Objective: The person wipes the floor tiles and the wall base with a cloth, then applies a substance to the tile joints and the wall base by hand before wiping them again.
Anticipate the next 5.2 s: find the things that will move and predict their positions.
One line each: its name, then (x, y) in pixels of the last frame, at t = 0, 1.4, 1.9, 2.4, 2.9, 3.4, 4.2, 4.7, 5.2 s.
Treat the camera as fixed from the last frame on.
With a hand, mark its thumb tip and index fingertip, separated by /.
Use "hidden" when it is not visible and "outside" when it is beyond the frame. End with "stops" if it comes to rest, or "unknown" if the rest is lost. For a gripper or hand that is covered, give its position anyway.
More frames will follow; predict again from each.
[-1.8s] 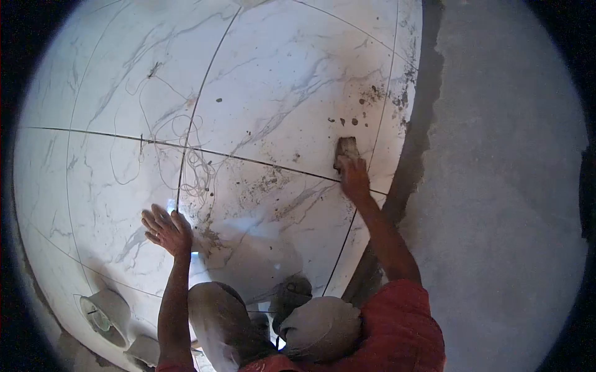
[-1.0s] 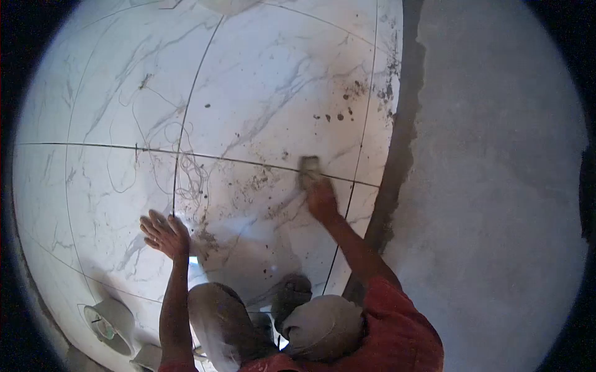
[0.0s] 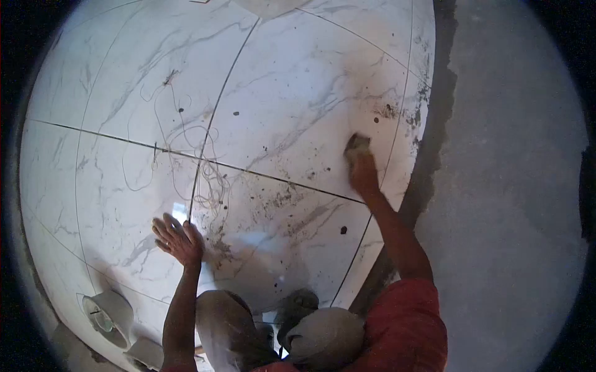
dirty sponge-like wiping cloth: (358, 148) (330, 164) (377, 133) (357, 144) (340, 140) (381, 198) (249, 163) (267, 81) (307, 108)
tangled thin string: (210, 180) (210, 180) (210, 180) (210, 180) (210, 180) (210, 180) (210, 180) (229, 150) (251, 119)
right hand: (363, 149)/(366, 138) (345, 164)/(347, 152) (367, 141)/(368, 132) (352, 147)/(354, 139) (320, 163)/(319, 149) (370, 203)/(373, 194) (254, 183)/(250, 174) (260, 104)/(255, 95) (298, 135)/(299, 122)

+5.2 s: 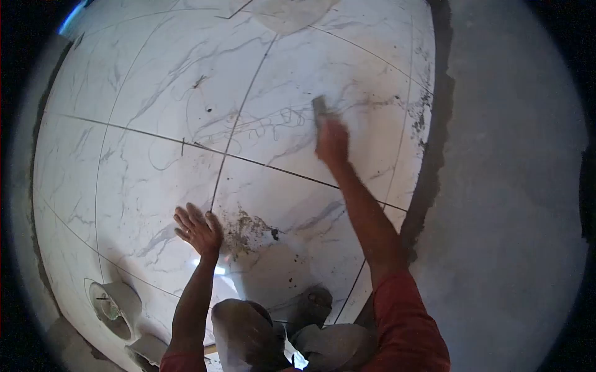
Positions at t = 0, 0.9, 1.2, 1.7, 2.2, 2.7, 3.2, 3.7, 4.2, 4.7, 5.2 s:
dirty sponge-like wiping cloth: (321, 111) (404, 257) (419, 258) (418, 237) (408, 187) (429, 116) (402, 222) (393, 233) (395, 227) (414, 139) (384, 194)
tangled thin string: (272, 121) (269, 216) (269, 216) hidden hidden hidden hidden hidden hidden hidden hidden
left hand: (208, 211)/(187, 202) (188, 342)/(182, 330) (96, 218)/(102, 216) outside outside/(389, 7) outside/(413, 7) outside/(404, 2) outside/(404, 7) outside/(408, 2) unknown
right hand: (314, 134)/(314, 123) (400, 261)/(411, 242) (413, 261)/(430, 248) (421, 233)/(430, 235) (401, 188)/(414, 188) (424, 120)/(430, 118) (398, 219)/(405, 217) (388, 233)/(399, 230) (392, 222)/(395, 224) (409, 141)/(411, 147) (375, 190)/(383, 201)

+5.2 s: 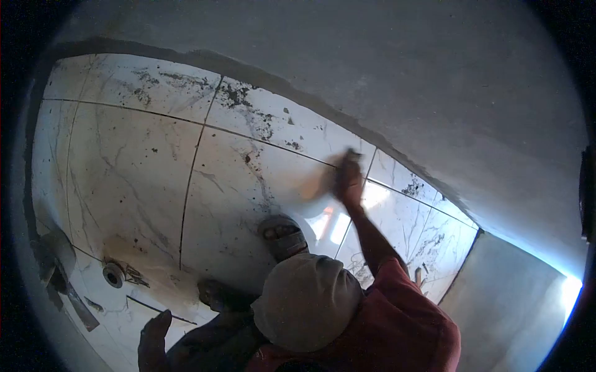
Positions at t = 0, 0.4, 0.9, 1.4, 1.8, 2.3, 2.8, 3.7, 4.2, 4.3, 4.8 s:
dirty sponge-like wiping cloth: (348, 164) (366, 194) (370, 186) (373, 186) (383, 193) (295, 123) (295, 120) (305, 142) (299, 125) (281, 108) (301, 122)
right hand: (345, 178)/(355, 166) (360, 200)/(367, 186) (364, 192)/(369, 176) (363, 195)/(369, 178) (368, 197)/(381, 184) (286, 150)/(286, 136) (296, 141)/(290, 121) (303, 146)/(291, 130) (299, 133)/(290, 120) (286, 122)/(280, 107) (302, 138)/(300, 120)

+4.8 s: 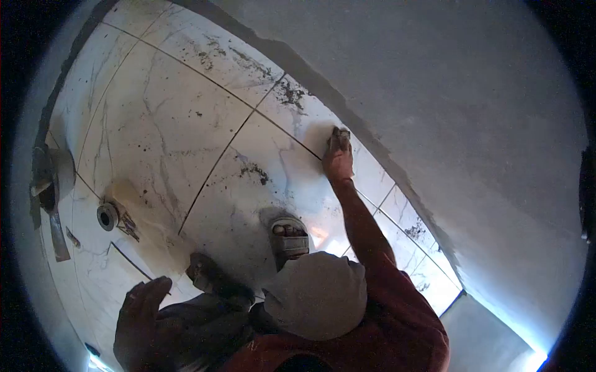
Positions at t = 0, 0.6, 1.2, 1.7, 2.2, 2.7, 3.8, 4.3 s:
dirty sponge-like wiping cloth: (340, 139) (371, 166) (293, 93) (244, 100) (282, 78) (258, 108) (266, 77) (267, 79)
right hand: (336, 154)/(339, 137) (363, 164)/(366, 149) (287, 110)/(283, 93) (252, 109)/(251, 95) (277, 96)/(273, 80) (257, 110)/(253, 94) (268, 87)/(259, 69) (270, 88)/(264, 71)

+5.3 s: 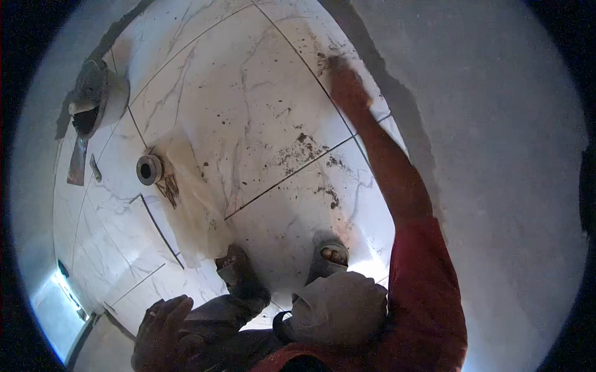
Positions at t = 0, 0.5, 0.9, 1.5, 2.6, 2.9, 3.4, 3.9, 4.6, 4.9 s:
dirty sponge-like wiping cloth: (339, 70) (320, 78) (289, 126) (279, 101) (289, 123) (256, 98) (319, 66) (358, 75) (332, 93) outside
left hand: (205, 332)/(187, 296) (196, 328)/(182, 301) (202, 340)/(190, 309) (212, 347)/(192, 307) (206, 358)/(183, 318) (201, 360)/(181, 322) (188, 339)/(178, 296) (171, 80)/(163, 78) (170, 73)/(154, 72) (170, 73)/(155, 73)
right hand: (337, 81)/(338, 69) (321, 92)/(315, 79) (299, 147)/(293, 138) (270, 127)/(267, 118) (293, 146)/(288, 132) (255, 123)/(252, 107) (317, 84)/(310, 67) (344, 82)/(346, 68) (331, 102)/(324, 86) (250, 7)/outside

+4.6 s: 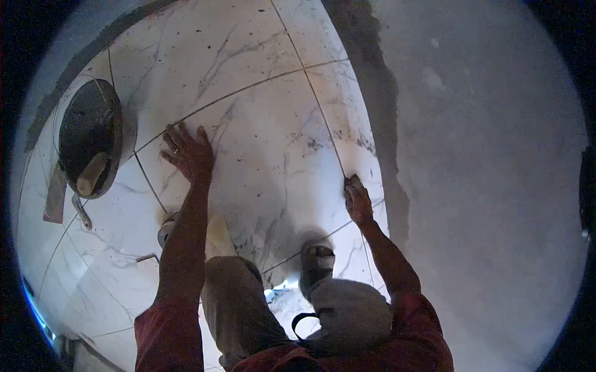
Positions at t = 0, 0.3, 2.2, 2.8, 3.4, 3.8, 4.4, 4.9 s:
dirty sponge-like wiping cloth: (352, 186) (300, 61) (350, 99) (364, 142) (373, 156) (369, 159) (370, 153) (336, 112)
right hand: (349, 193)/(347, 179) (301, 72)/(295, 55) (342, 104)/(345, 89) (358, 148)/(362, 135) (364, 161)/(372, 148) (363, 169)/(368, 152) (359, 163)/(367, 149) (336, 124)/(335, 108)

